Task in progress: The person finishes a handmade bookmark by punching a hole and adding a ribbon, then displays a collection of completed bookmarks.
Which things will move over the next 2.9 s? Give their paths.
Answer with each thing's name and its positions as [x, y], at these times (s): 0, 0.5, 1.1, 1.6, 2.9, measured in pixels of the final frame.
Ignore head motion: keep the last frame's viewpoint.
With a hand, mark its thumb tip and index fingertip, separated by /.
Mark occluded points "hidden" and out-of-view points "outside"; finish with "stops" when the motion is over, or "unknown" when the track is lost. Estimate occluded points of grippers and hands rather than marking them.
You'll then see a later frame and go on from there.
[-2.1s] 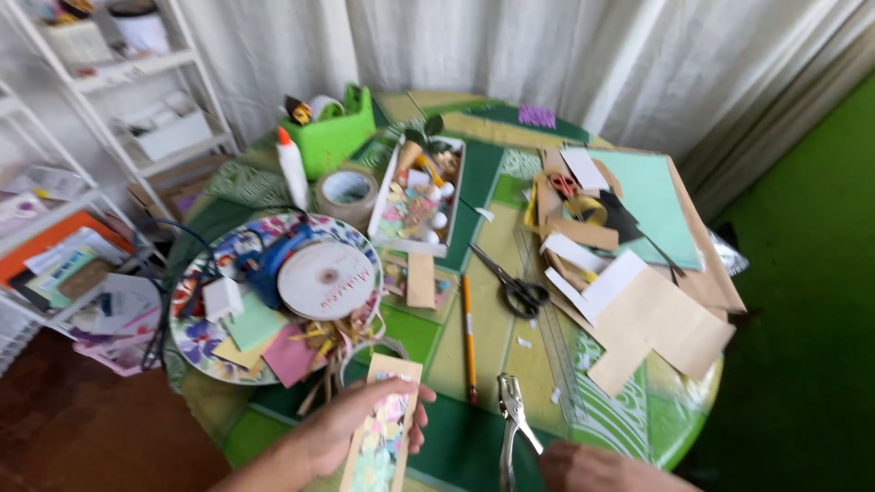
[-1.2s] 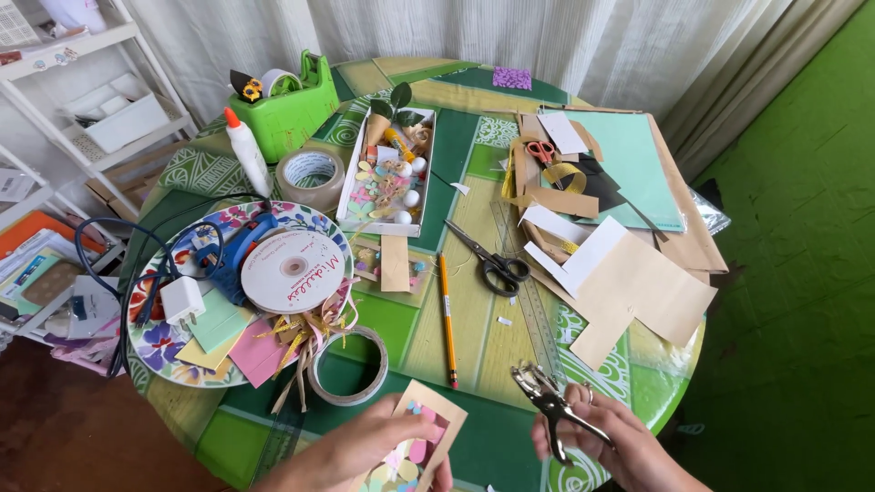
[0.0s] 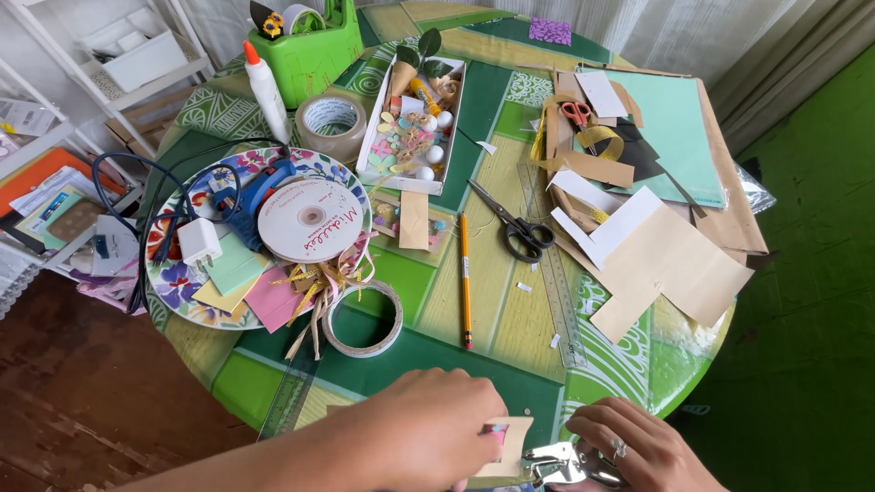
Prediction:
kraft bookmark with paper flowers: [472, 451] [493, 459] [474, 440] [419, 467] [424, 458]
metal hole punch: [567, 465] [558, 463] [550, 460] [561, 475] [567, 449]
left hand: [487, 441]/[460, 457] [472, 452]/[465, 462] [493, 474]/[465, 455] [529, 446]/[477, 427] [499, 428]/[471, 432]
right hand: [557, 482]/[562, 430] [551, 484]/[559, 434] [560, 485]/[547, 448] [599, 482]/[575, 443] [583, 466]/[575, 463]

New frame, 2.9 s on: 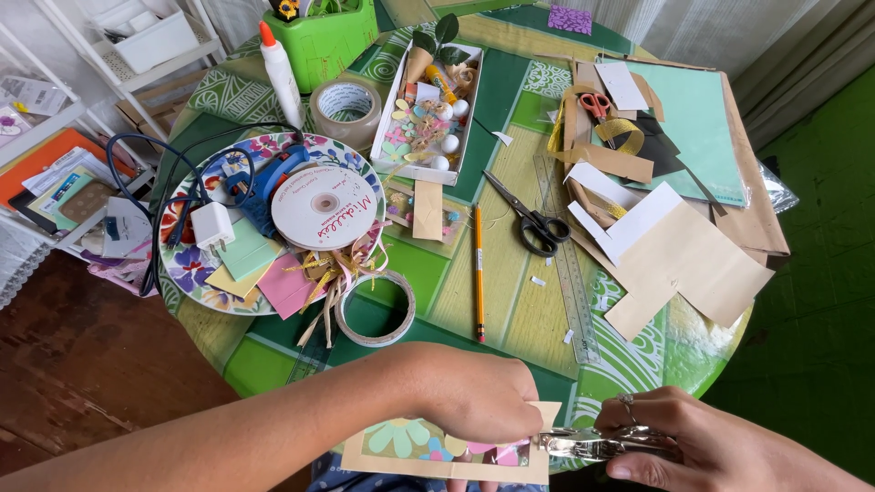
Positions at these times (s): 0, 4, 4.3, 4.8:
kraft bookmark with paper flowers: [444, 448] [496, 192] [483, 96] outside
metal hole punch: [588, 444] [597, 127] [593, 96] [554, 88]
left hand: [521, 420]/[493, 424] [460, 140]/[500, 166] [483, 164]/[490, 139] [607, 150]/[571, 89]
right hand: [603, 462]/[592, 458] [617, 140]/[593, 145] [593, 119]/[579, 117] [539, 106]/[534, 117]

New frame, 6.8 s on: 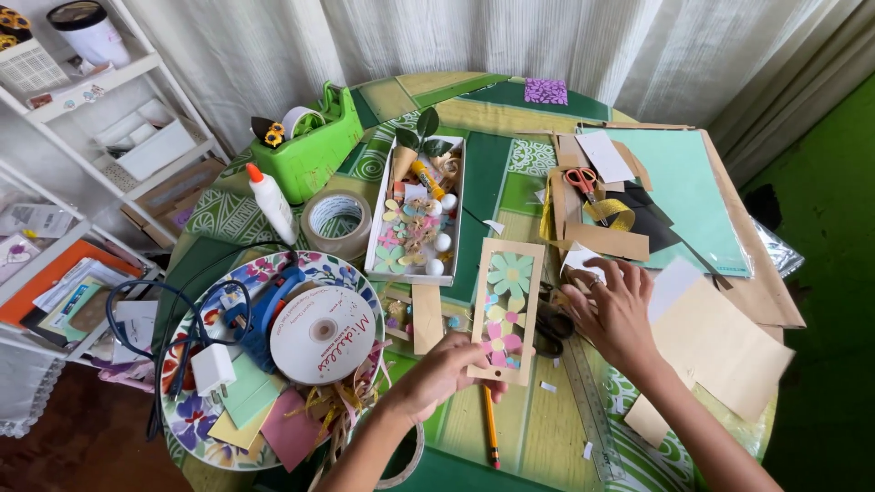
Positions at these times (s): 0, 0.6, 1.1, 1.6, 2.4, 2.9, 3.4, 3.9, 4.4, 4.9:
kraft bookmark with paper flowers: [506, 312] [489, 304] [504, 314] [523, 352] [511, 374] [511, 391] [521, 420] stops
metal hole punch: [563, 297] [548, 270] stops
white ribbon spool with red writing: [323, 333] [323, 333] [323, 333] [323, 333] [323, 333] [335, 337] [380, 353] [488, 301] [494, 296] [571, 281]
pink ribbon: hidden hidden hidden hidden hidden [382, 386] [404, 353] [425, 322] [431, 322] [487, 278]
left hand: [492, 355]/[487, 384] [469, 268]/[460, 238] [502, 304]/[512, 293] [490, 307]/[499, 296] [388, 335]/[388, 339] [361, 324]/[307, 272] [288, 253]/[286, 234] [498, 411]/[487, 339] [504, 367]/[506, 346] [494, 320]/[476, 256]
right hand: [567, 293]/[572, 279] [498, 355]/[515, 355] [520, 339]/[508, 316] [535, 326]/[529, 310] [514, 344]/[511, 341] [508, 359]/[496, 356] [494, 384]/[483, 375] [496, 375]/[479, 357] [515, 332]/[529, 344] [622, 320]/[643, 334]

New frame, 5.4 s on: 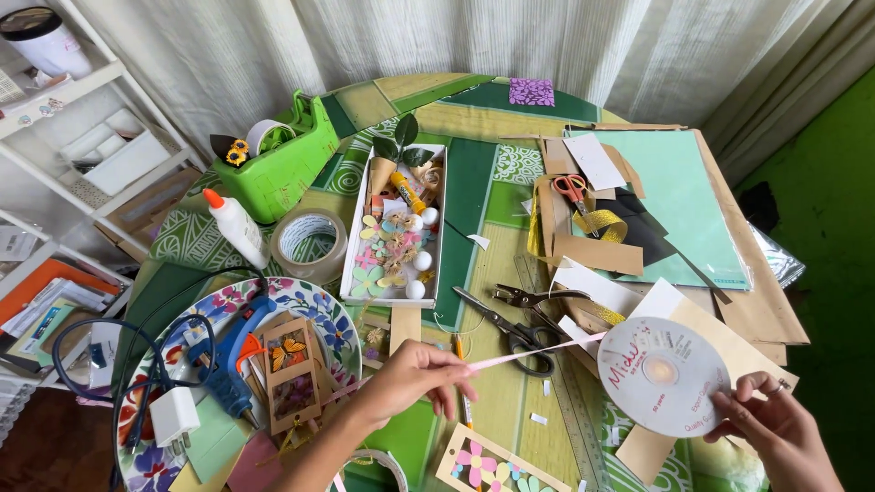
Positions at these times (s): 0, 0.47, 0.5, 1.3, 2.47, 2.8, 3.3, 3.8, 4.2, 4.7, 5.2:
kraft bookmark with paper flowers: [502, 471] [502, 471] [502, 471] [510, 478] [504, 443] [437, 421] [477, 436] [489, 433] [485, 433] [473, 432] [478, 437]
pink ribbon: [513, 357] [552, 389] [552, 399] [484, 391] [493, 388] [499, 388] [504, 391] [500, 390] [498, 388] [495, 392] [492, 392]
left hand: [469, 377]/[479, 384] [530, 406]/[540, 415] [539, 412]/[545, 421] [524, 489]/[506, 463] [471, 429]/[468, 430] [414, 389]/[424, 381] [483, 411]/[485, 403] [491, 403]/[488, 400] [488, 396]/[482, 378] [475, 389]/[496, 388] [482, 395]/[496, 389]
right hand: [723, 399]/[730, 399] [578, 374]/[540, 349] [559, 374]/[517, 358] [463, 372]/[461, 383] [505, 385]/[494, 368] [509, 375]/[496, 359] [506, 396]/[500, 379] [527, 393]/[506, 376] [521, 393]/[506, 377] [506, 398]/[497, 391] [499, 398]/[492, 383]

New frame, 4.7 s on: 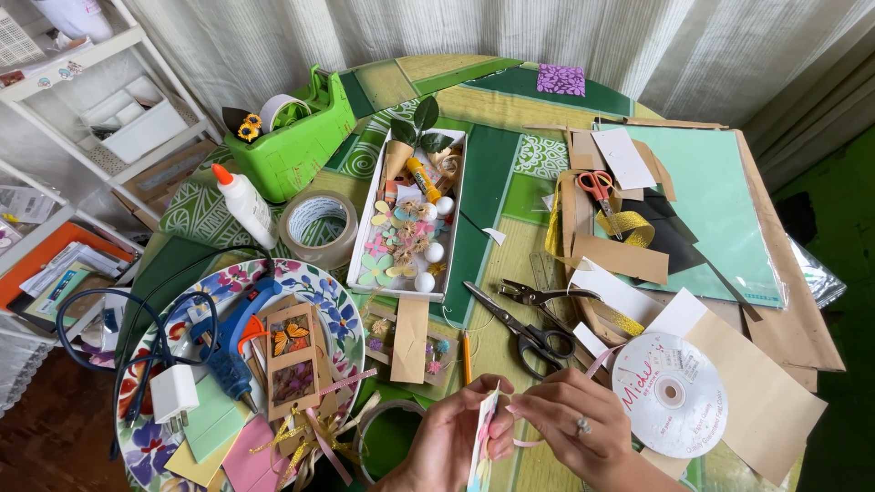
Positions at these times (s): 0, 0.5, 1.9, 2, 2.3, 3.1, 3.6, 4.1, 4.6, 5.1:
kraft bookmark with paper flowers: [483, 440] [487, 445] [502, 436] [502, 435] [498, 423] outside outside outside outside outside
pink ribbon: [509, 399] [506, 399] [517, 399] [517, 399] [516, 406] [551, 455] [550, 460] outside outside outside
left hand: [487, 393]/[509, 394] [494, 400]/[509, 394] [518, 414]/[511, 399] [519, 410]/[517, 394] [514, 410]/[514, 403] [514, 482]/[510, 481] outside unknown

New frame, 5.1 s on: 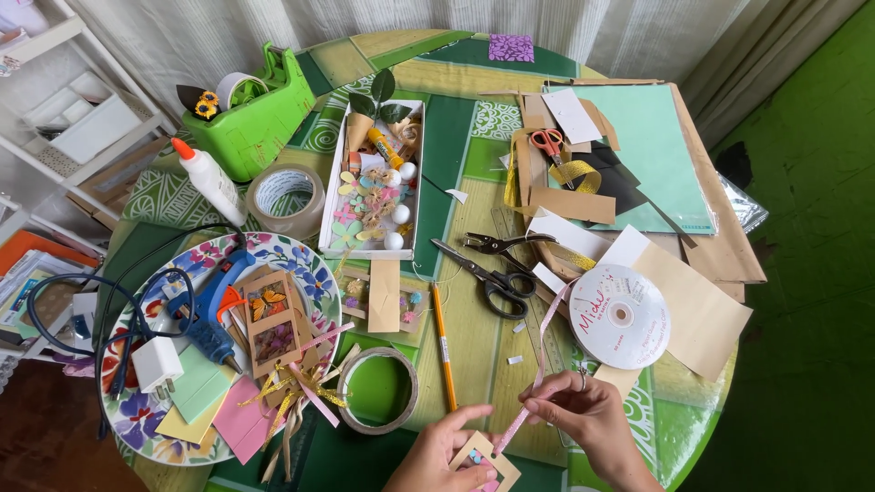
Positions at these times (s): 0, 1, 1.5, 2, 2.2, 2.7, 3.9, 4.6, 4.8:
pink ribbon: [520, 421] [527, 417] [532, 407] [536, 402] [536, 405] [541, 399] [509, 415] stops
left hand: [500, 476]/[499, 412] [514, 462]/[524, 447] [516, 457]/[523, 453] [516, 463]/[525, 458] [519, 467]/[524, 459] [519, 469]/[523, 462] [520, 456]/[522, 454] [516, 466]/[522, 446] [516, 467]/[519, 453]
right hand: [530, 406]/[533, 401] [540, 391]/[543, 359] [556, 375]/[550, 355] [561, 368]/[560, 349] [564, 364]/[561, 347] [572, 353]/[572, 339] [513, 442]/[511, 434] [517, 422]/[519, 425] [514, 434]/[513, 430]

